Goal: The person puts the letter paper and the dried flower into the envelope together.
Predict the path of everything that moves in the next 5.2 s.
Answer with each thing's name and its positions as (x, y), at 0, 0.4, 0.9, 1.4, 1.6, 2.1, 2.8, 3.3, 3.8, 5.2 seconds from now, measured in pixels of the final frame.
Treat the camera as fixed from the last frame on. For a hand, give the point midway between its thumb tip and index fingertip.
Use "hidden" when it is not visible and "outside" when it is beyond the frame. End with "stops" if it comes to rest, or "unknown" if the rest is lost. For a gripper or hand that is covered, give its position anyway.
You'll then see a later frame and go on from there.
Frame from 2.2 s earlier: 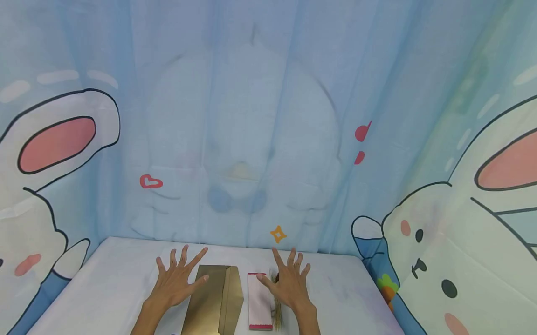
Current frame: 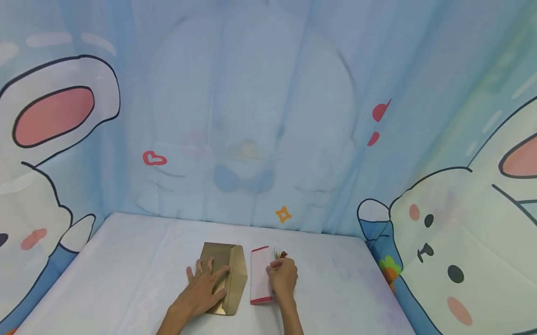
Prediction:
pink letter paper with red edges: (261, 275) (256, 271) (241, 277) (239, 277) (238, 277) (234, 277) (228, 278) hidden hidden hidden
small dried flower bouquet: (280, 258) (280, 258) (280, 258) (280, 258) (280, 258) (280, 258) (280, 258) (280, 258) (280, 258) (280, 273)
right hand: (285, 263) (282, 261) (267, 267) (266, 267) (265, 266) (260, 265) (249, 265) (245, 265) (245, 266) (297, 256)

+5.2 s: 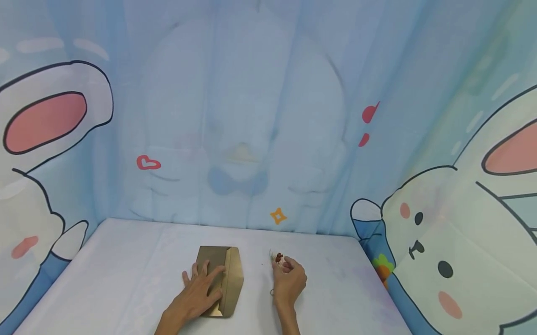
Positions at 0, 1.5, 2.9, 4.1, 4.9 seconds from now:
small dried flower bouquet: (277, 273) (271, 270) (231, 277) (225, 278) hidden
right hand: (293, 257) (288, 264) (252, 267) (244, 266) (238, 265)

